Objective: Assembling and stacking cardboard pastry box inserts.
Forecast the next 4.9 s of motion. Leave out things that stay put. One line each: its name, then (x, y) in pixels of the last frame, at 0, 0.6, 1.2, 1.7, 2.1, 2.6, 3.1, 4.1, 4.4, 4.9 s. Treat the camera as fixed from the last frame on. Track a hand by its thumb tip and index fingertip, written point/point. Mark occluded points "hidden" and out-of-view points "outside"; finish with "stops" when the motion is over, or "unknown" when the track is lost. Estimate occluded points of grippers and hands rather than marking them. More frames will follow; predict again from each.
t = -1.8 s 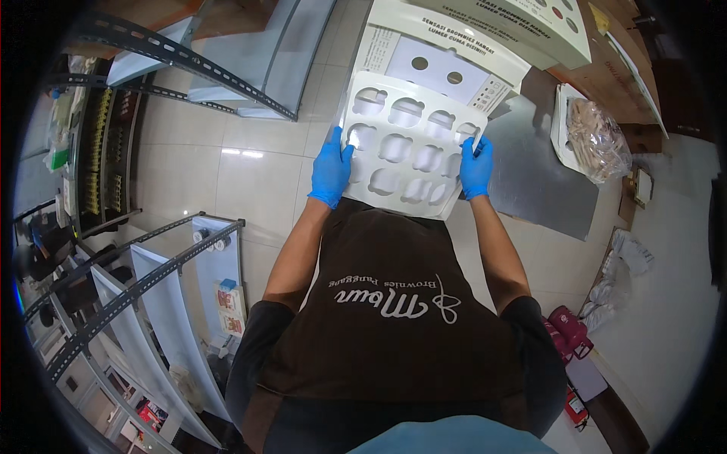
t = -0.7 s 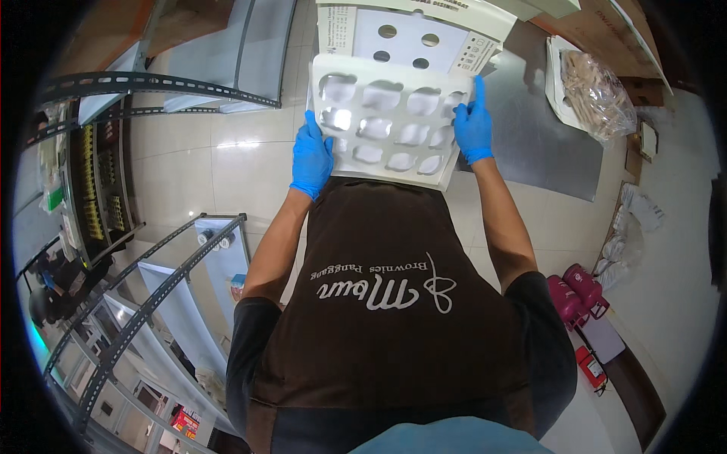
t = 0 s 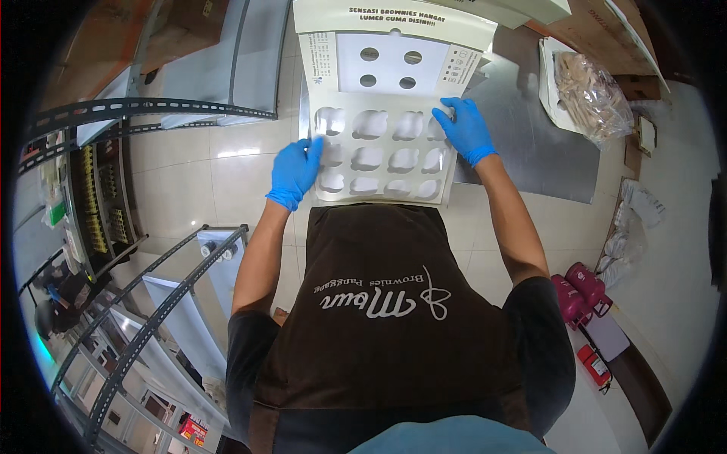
white cardboard insert with twelve cutouts: (384, 150) (389, 157) (388, 155) (387, 152) (400, 154) (404, 157) (404, 160) (396, 161) stops
large cream brownie box: (386, 93) (386, 93) (386, 93) (386, 93) (386, 113) (376, 110) (384, 111) (396, 111) stops
left hand: (322, 156)/(304, 134) (364, 111)/(359, 102) (362, 120)/(355, 98) (309, 114)/(304, 96) (332, 119)/(333, 102) (337, 114)/(339, 102) (338, 113)/(341, 103) (345, 211)/(337, 205) (348, 211)/(337, 203) (365, 200)/(358, 193)
right hand: (436, 113)/(446, 104) (442, 114)/(454, 115) (451, 121)/(458, 114) (445, 116)/(455, 108) (327, 105)/(331, 95) (336, 118)/(340, 103) (342, 120)/(339, 110) (457, 208)/(457, 203) (457, 207)/(455, 197) (425, 204)/(426, 198)

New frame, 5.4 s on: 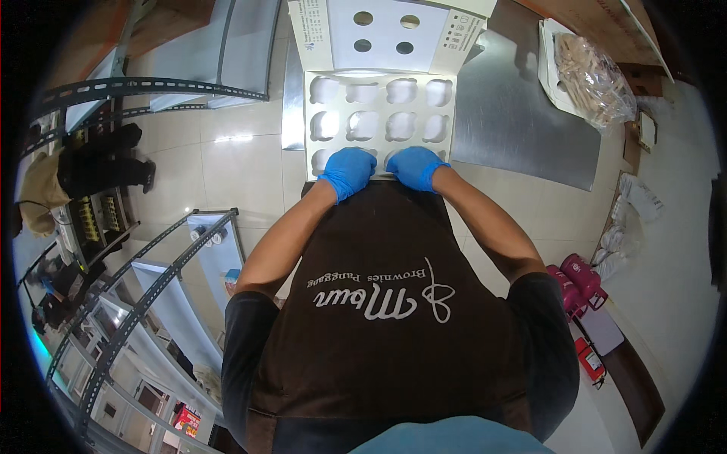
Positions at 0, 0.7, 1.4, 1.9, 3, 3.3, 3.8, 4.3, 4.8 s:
left hand: (369, 171)/(366, 170) (364, 162)/(362, 162) (350, 169)/(338, 175) (359, 173)/(339, 174) (302, 130)/(297, 120) (302, 71)/(303, 64) (314, 76)/(318, 73) (314, 84)/(303, 69) (334, 82)/(301, 56)
right hand: (400, 170)/(393, 169) (395, 170)/(389, 169) (383, 172)/(386, 169) (382, 172)/(390, 171) (417, 139)/(417, 133) (454, 77)/(448, 78) (448, 89)/(445, 89) (426, 95)/(427, 94) (376, 76)/(377, 81)

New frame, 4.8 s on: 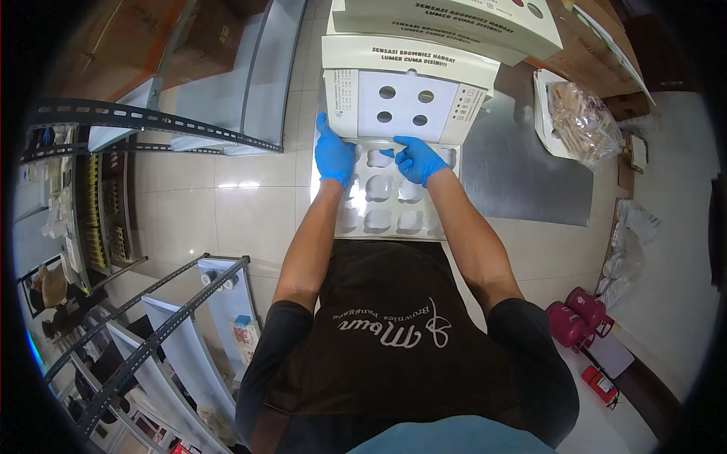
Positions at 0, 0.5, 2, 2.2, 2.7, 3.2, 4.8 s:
white cardboard insert with twelve cutouts: (395, 188) (398, 188) (396, 191) (396, 187) (399, 188) (399, 188) (378, 200)
large cream brownie box: (399, 138) (403, 138) (400, 142) (402, 139) (404, 135) (405, 140) (394, 158)
left hand: (357, 142)/(328, 116) (358, 140)/(337, 114) (331, 225)/(328, 210) (336, 234)/(337, 214) (329, 195)/(312, 175) (381, 113)/(346, 87) (288, 123)/(325, 121)
right hand: (395, 138)/(395, 142) (394, 146)/(391, 145) (455, 215)/(462, 196) (449, 233)/(456, 206) (480, 171)/(497, 151) (460, 103)/(457, 67) (469, 181)/(469, 162)

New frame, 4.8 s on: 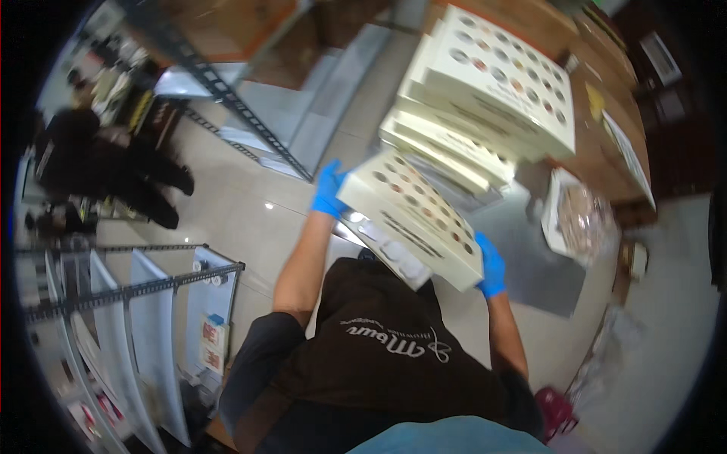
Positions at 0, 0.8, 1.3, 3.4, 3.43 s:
large cream brownie box: (415, 219) (399, 230) (490, 72) (488, 60) (488, 60)
left hand: (340, 157)/(369, 167) (342, 208)/(340, 213) (375, 52)/(374, 47) (398, 213)/(375, 190) (417, 200)/(392, 173)
right hand: (472, 255)/(476, 239) (433, 265)/(455, 254) (573, 161)/(605, 148) (576, 71)/(576, 65) (577, 68)/(576, 63)

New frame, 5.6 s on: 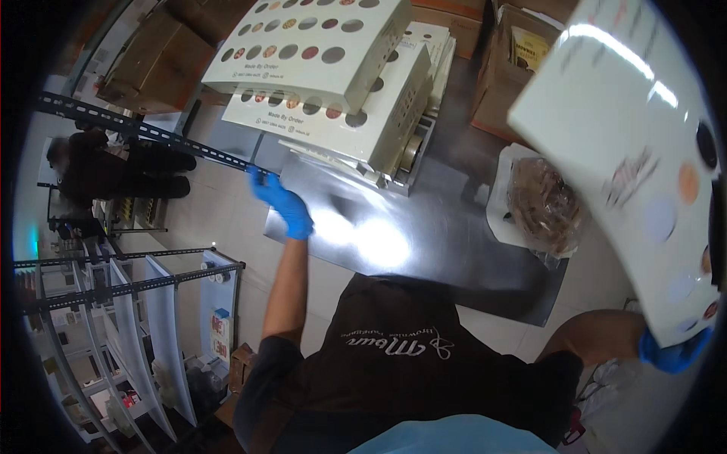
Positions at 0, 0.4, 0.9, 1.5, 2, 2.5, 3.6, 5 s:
large cream brownie box: (304, 43) (304, 43) (304, 43) (304, 43) (309, 39) (295, 46) (318, 68) (330, 44)
stack of cream brownie boxes: (335, 125) (335, 125) (335, 125) (326, 128) (336, 118) (328, 128) (335, 141) (324, 129)
small cream brownie box: (636, 170) (593, 256) (441, 258) (442, 244) stops
left hand: (269, 171)/(253, 165) (324, 147)/(362, 140) (324, 209)/(337, 214) (312, 156)/(298, 128) (289, 143)/(289, 133) (291, 151)/(286, 142) (303, 158)/(290, 135) (279, 129)/(263, 100)

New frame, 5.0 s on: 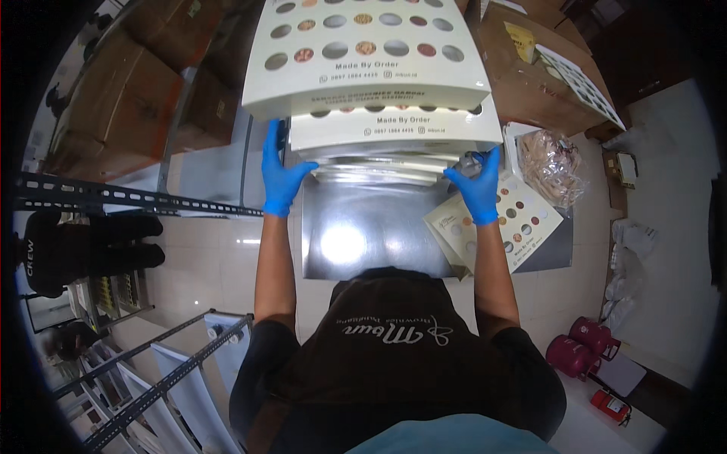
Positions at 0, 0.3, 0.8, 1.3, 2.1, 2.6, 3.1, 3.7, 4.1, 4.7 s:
large cream brownie box: (363, 48) (354, 38) (359, 36) (392, 63) (424, 40) (367, 71) stops
stack of cream brownie boxes: (389, 142) (377, 134) (376, 141) (376, 141) (373, 116) (377, 145) stops
small cream brownie box: (500, 225) (500, 225) (500, 225) (500, 225) (500, 225) (500, 225) (474, 244) (455, 242) (465, 255) (477, 246)
left hand: (313, 152)/(282, 121) (302, 143)/(286, 125) (265, 94)/(239, 72) (294, 152)/(278, 133) (352, 190)/(335, 166) (329, 189)/(308, 176) (412, 258)/(412, 217) (419, 227)/(407, 222) (431, 238)/(412, 241) (449, 256)/(464, 236)
right hand: (451, 163)/(482, 139) (453, 147)/(475, 126) (459, 103)/(481, 72) (457, 163)/(464, 148) (453, 191)/(458, 175) (446, 194)/(461, 178) (497, 266)/(491, 257) (491, 229)/(494, 228) (500, 238)/(501, 240) (482, 255)/(485, 236)

